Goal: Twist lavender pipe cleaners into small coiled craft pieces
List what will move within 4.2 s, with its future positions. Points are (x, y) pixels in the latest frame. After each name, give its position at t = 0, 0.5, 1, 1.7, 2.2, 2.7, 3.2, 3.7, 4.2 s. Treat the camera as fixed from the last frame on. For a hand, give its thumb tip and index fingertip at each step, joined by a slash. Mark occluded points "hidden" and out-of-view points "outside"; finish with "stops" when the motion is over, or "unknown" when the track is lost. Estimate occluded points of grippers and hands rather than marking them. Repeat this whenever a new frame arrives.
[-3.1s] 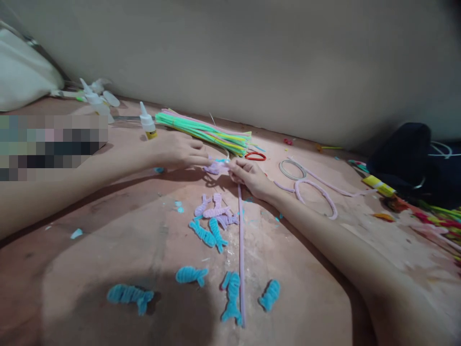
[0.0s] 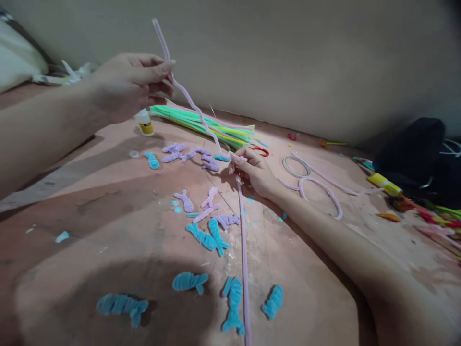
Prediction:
bent lavender pipe cleaner: (194, 107) (220, 121) (234, 135) (232, 165) (226, 161) (227, 169) (220, 163) (220, 162) (226, 161)
left hand: (176, 67)/(170, 82) (179, 97)/(174, 99) (195, 130)/(192, 136) (198, 100)/(191, 104) (231, 189)/(223, 183) (223, 176)/(217, 183) (215, 173)/(214, 173) (214, 167)/(217, 164) (213, 164)/(225, 165)
right hand: (230, 155)/(235, 163) (272, 119)/(261, 131) (284, 118)/(272, 135) (244, 124)/(254, 154) (221, 186)/(221, 169) (222, 185)/(221, 157) (223, 166)/(227, 177) (223, 168)/(230, 179) (221, 166)/(230, 183)

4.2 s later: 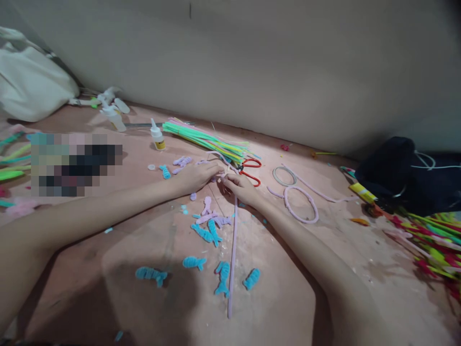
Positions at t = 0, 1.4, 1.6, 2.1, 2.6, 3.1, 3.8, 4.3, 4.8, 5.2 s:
bent lavender pipe cleaner: (224, 173) (217, 171) (218, 172) (214, 176) (229, 168) (221, 177) (224, 173) (218, 175) (212, 178) (221, 184)
left hand: (214, 175)/(223, 175) (213, 172)/(211, 178) (216, 175)/(213, 180) (217, 168)/(211, 179) (204, 153)/(185, 160) (203, 152)/(185, 163) (214, 159)/(217, 181) (205, 146)/(209, 176) (208, 154)/(212, 177) (201, 145)/(199, 170)
right hand: (219, 178)/(226, 191) (220, 182)/(212, 183) (221, 183)/(216, 185) (221, 183)/(215, 181) (243, 180)/(239, 181) (233, 189)/(233, 188) (238, 150)/(225, 161) (233, 156)/(224, 166) (219, 173)/(221, 181) (241, 160)/(241, 169)

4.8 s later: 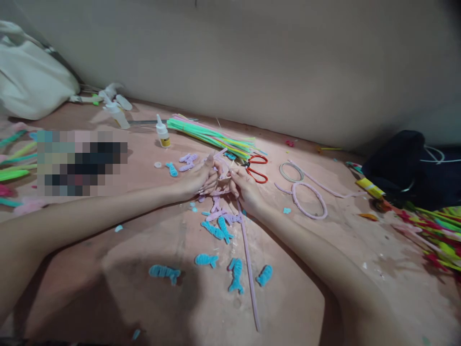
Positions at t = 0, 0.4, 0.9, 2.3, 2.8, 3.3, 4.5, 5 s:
bent lavender pipe cleaner: (222, 175) (230, 181) (226, 163) (222, 176) (220, 179) (222, 178) (216, 181) (218, 174)
left hand: (218, 150)/(221, 174) (209, 141)/(209, 167) (213, 147)/(221, 162) (229, 176)/(224, 184) (216, 155)/(216, 165) (217, 157)/(217, 164) (228, 168)/(223, 171) (230, 174)/(211, 189)
right hand: (229, 169)/(230, 178) (249, 156)/(249, 165) (248, 155)/(242, 156) (227, 167)/(231, 179) (225, 175)/(224, 184) (227, 174)/(224, 180) (212, 190)/(225, 203) (222, 179)/(227, 193)

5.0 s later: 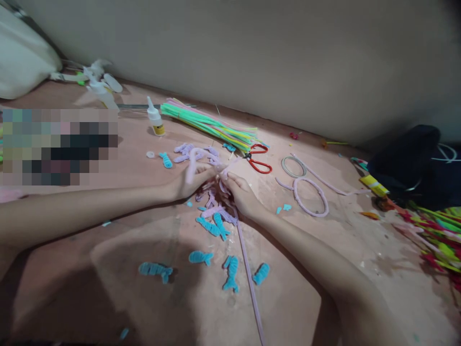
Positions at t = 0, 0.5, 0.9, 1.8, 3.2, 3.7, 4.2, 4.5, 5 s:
bent lavender pipe cleaner: (215, 167) (208, 165) (205, 163) (206, 165) (206, 166) (213, 165) (214, 164) (213, 163) (217, 163)
left hand: (228, 168)/(207, 184) (224, 156)/(207, 174) (233, 168)/(211, 188) (236, 168)/(215, 190) (228, 163)/(216, 170) (221, 149)/(226, 160) (221, 158)/(220, 167) (222, 156)/(215, 160) (213, 145)/(206, 153)
right hand: (219, 173)/(224, 188) (220, 170)/(216, 184) (211, 184)/(216, 198) (211, 181)/(215, 199) (208, 175)/(210, 184) (213, 170)/(208, 175) (219, 169)/(217, 175) (217, 169)/(215, 175) (227, 158)/(228, 163)

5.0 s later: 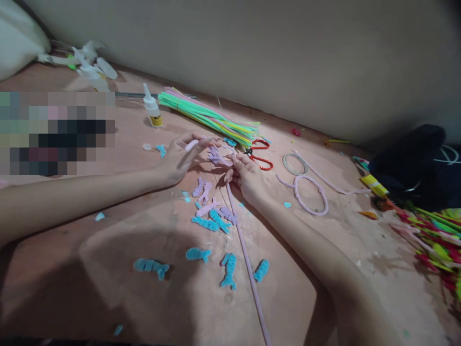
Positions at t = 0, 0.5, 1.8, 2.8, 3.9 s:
left hand: (213, 138)/(205, 147) (209, 127)/(201, 137) (225, 154)/(211, 163) (225, 164)/(222, 155) (227, 159)/(230, 163)
right hand: (228, 152)/(228, 158) (222, 163)/(228, 171) (219, 163)/(216, 171) (218, 163)/(215, 183) (217, 166)/(216, 177)

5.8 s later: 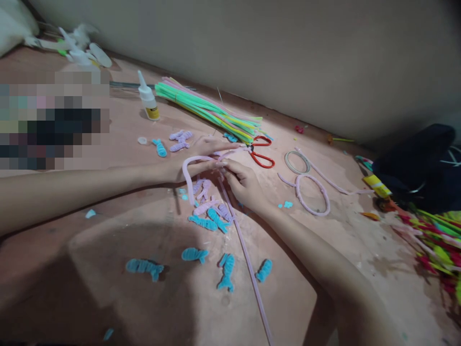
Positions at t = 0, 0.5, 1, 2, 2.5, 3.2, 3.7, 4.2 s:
bent lavender pipe cleaner: (212, 159) (210, 159) (211, 156) (209, 156) (210, 159) (227, 157) (225, 151) (219, 149)
left hand: (222, 165)/(237, 155) (224, 163)/(229, 162) (231, 157)/(224, 170) (228, 156)/(228, 160) (231, 157)/(224, 166) (226, 159)/(222, 165) (228, 173)/(229, 162) unknown
right hand: (223, 169)/(210, 169) (224, 169)/(209, 169) (223, 165)/(216, 173) (220, 163)/(214, 169) (218, 164)/(215, 168) (230, 150)/(232, 159) (227, 149)/(231, 167) (223, 154)/(228, 169)

